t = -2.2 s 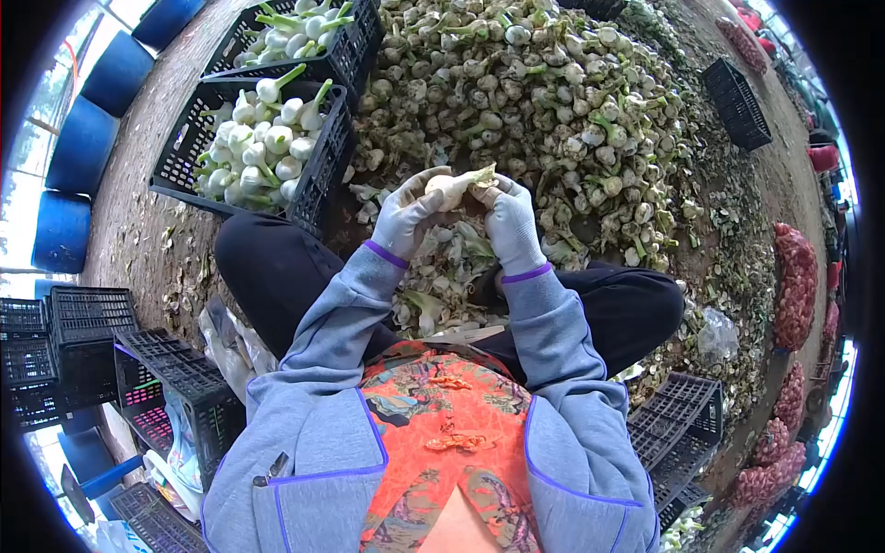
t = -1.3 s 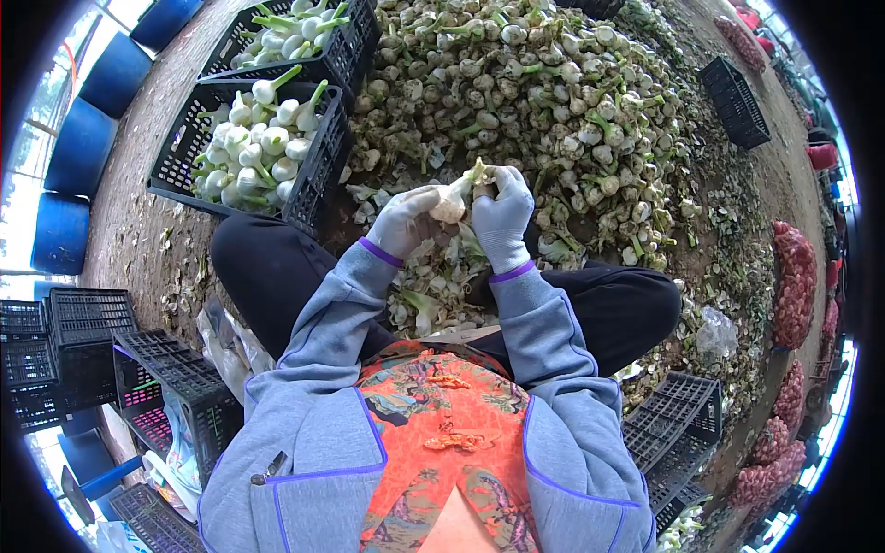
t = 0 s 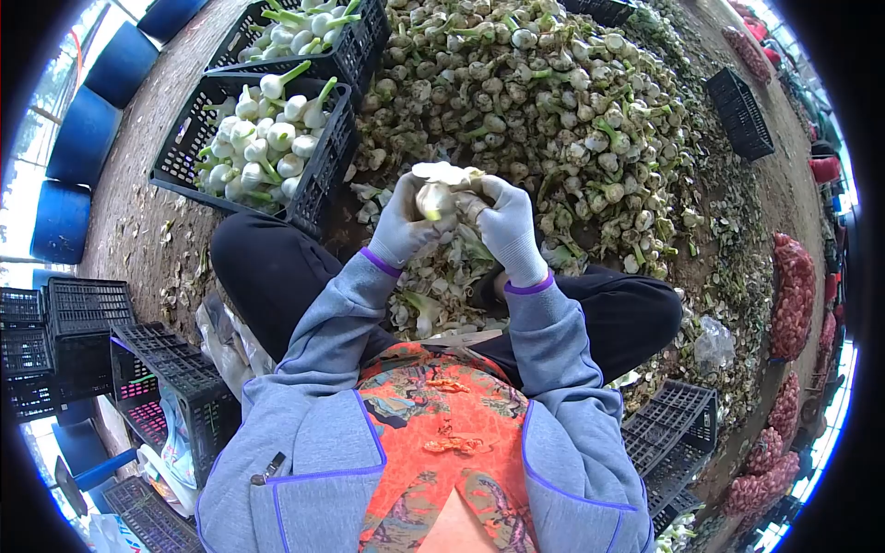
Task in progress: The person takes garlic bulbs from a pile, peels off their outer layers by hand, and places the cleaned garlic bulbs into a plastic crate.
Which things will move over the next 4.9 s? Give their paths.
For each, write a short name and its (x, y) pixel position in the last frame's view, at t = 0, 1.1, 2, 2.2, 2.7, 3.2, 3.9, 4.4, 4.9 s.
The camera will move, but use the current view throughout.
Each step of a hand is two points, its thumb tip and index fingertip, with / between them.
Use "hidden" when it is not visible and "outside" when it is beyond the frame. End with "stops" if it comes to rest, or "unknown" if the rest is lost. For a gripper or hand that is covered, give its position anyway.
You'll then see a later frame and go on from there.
left hand: (454, 217)/(440, 171) (453, 215)/(437, 176) (449, 204)/(442, 185) (434, 191)/(439, 174) (408, 182)/(423, 181) (311, 121)/(322, 113) (452, 212)/(426, 166) (451, 219)/(425, 166) (442, 196)/(429, 158)
right hand: (462, 197)/(457, 189) (465, 196)/(470, 192) (471, 195)/(478, 188) (489, 183)/(494, 179) (497, 203)/(504, 195) (535, 193)/(542, 203) (457, 171)/(454, 165) (458, 183)/(453, 171) (463, 193)/(462, 174)

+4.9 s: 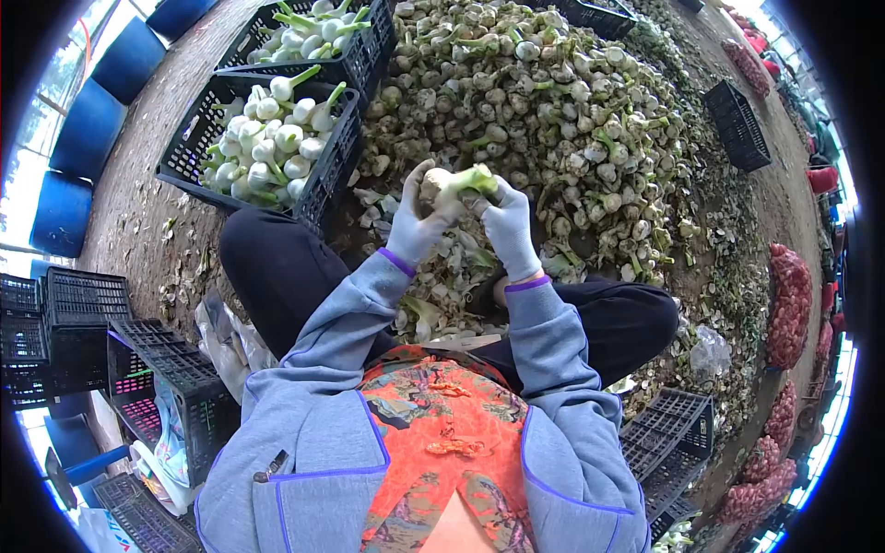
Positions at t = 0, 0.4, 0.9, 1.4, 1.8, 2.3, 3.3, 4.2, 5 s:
garlic bulb with thick green stalk: (444, 187) (437, 196) (452, 206) (440, 208) (435, 199) (425, 185) (416, 189) hidden hidden
garlic bulb with green stalk: hidden hidden hidden hidden hidden hidden hidden (464, 156) (429, 181)
left hand: (448, 198)/(435, 163) (453, 202)/(431, 169) (459, 226)/(449, 169) (457, 221)/(440, 170) (448, 206)/(434, 180) (399, 177)/(417, 159) (399, 175)/(412, 174) (443, 182)/(418, 148) (446, 204)/(415, 167)
right hand: (468, 197)/(467, 179) (465, 199)/(462, 186) (499, 186)/(502, 180) (462, 204)/(460, 199) (463, 193)/(469, 190) (491, 195)/(496, 196) (463, 214)/(466, 212) (483, 152)/(465, 144) (447, 181)/(444, 169)

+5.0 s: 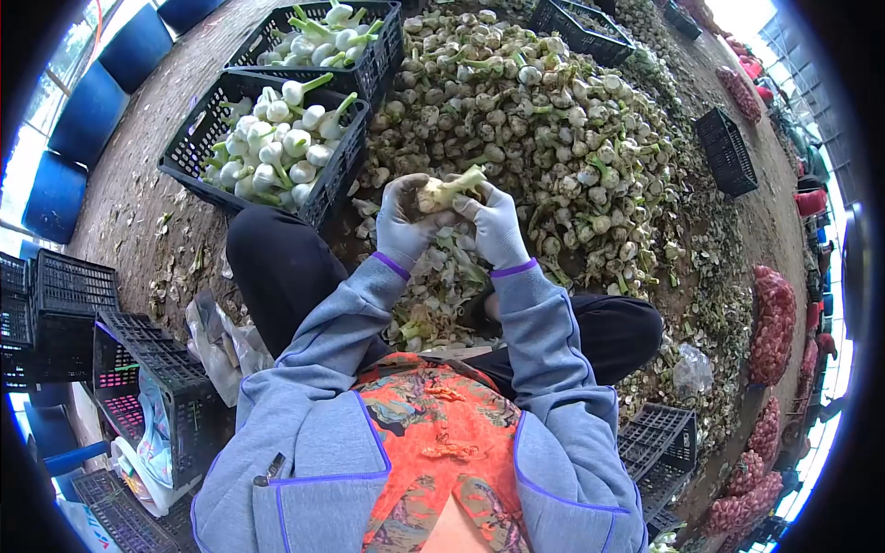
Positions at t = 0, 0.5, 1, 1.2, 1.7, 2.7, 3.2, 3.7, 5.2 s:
garlic bulb with green stalk: (438, 195) (439, 193) (441, 199) (442, 200) (436, 201) (441, 201) (439, 203) (433, 215) (439, 203)
left hand: (453, 217)/(425, 180) (444, 205)/(426, 178) (447, 200)/(433, 176) (457, 210)/(438, 179) (459, 223)/(429, 180) (455, 213)/(439, 181) (455, 216)/(440, 182) (456, 237)/(441, 183) (451, 206)/(445, 189)
right hand: (456, 196)/(452, 184) (458, 202)/(455, 183) (468, 201)/(465, 189) (469, 204)/(464, 193) (449, 203)/(453, 183) (465, 208)/(463, 191) (470, 205)/(465, 193) (463, 211)/(465, 189) (453, 207)/(457, 205)

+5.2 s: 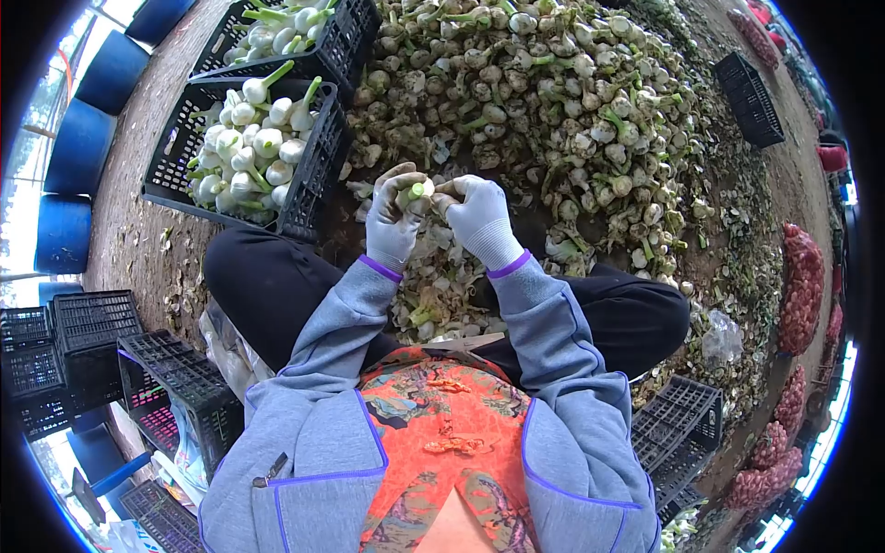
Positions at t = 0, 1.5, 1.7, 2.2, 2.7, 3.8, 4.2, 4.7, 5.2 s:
garlic bulb with green stalk: (419, 195) (418, 200) (419, 205) (328, 150) hidden hidden hidden hidden hidden
garlic bulb with short stalk: hidden hidden hidden (526, 190) (414, 183) (427, 185) (424, 188) (424, 202) (415, 215)
left hand: (431, 199)/(422, 179) (397, 173)/(423, 190) (404, 183)/(423, 195) (302, 151)/(332, 137) (425, 209)/(398, 156) (428, 207)/(404, 160) (419, 195)/(416, 163) (425, 215)/(424, 171) (447, 240)/(425, 176)
right hand: (436, 197)/(443, 192) (559, 217)/(565, 222) (564, 207)/(576, 199) (536, 176)/(537, 175) (440, 168)/(441, 153) (459, 195)/(452, 169) (452, 196)/(451, 187) (496, 174)/(494, 169) (436, 207)/(434, 196)

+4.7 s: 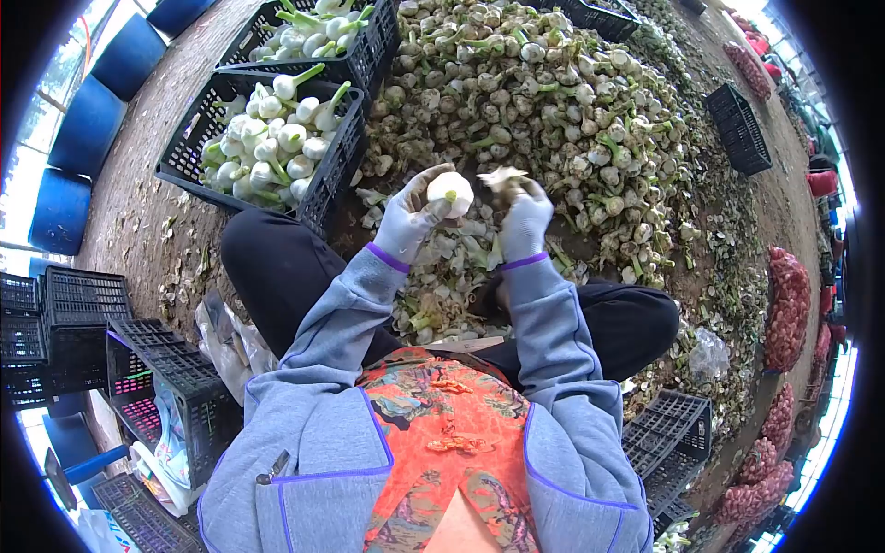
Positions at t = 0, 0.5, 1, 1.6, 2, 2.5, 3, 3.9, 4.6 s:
garlic bulb with short stalk: (449, 195) (439, 207) (435, 193) (360, 137) hidden hidden hidden hidden hidden
left hand: (452, 204)/(449, 169) (466, 232)/(449, 174) (437, 190)/(435, 177) (323, 145)/(355, 127) (368, 150)/(394, 143) (456, 183)/(446, 150) (432, 181)/(427, 158) (449, 201)/(413, 164) (458, 195)/(432, 164)
right hand: (507, 181)/(506, 176) (460, 200)/(458, 190) (464, 193)/(468, 190) (469, 231)/(471, 225) (517, 218)/(525, 205) (472, 158)/(448, 169) (475, 171)/(452, 169) (458, 184)/(453, 161) (467, 194)/(466, 179)

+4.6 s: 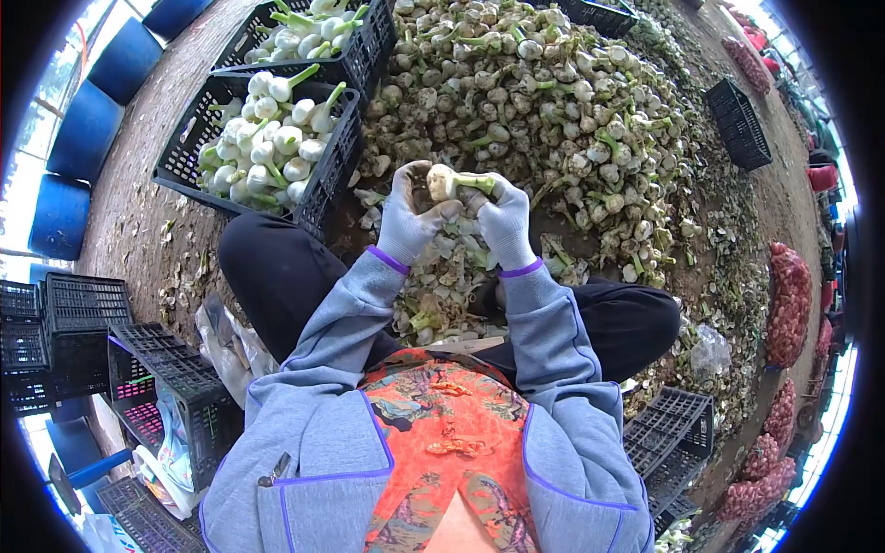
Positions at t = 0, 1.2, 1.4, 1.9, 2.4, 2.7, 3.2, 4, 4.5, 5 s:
garlic bulb with slim green stalk: (444, 182) (436, 198) (433, 203) (441, 182) (432, 190) (440, 187) (441, 180) (340, 127) hidden hidden
left hand: (455, 197)/(429, 166) (459, 219)/(445, 166) (464, 229)/(448, 174) (451, 197)/(430, 159) (427, 183)/(424, 172) (424, 183)/(434, 171) (418, 176)/(431, 163) (314, 139)/(332, 120) (358, 142)/(377, 131) (414, 160)/(415, 150)
right hand: (464, 195)/(463, 180) (472, 193)/(471, 173) (457, 202)/(452, 189) (466, 189)/(466, 188) (463, 188)/(468, 181) (475, 183)/(481, 177) (466, 179)/(465, 177) (457, 225)/(462, 212) (518, 185)/(532, 179) (519, 166)/(515, 162)

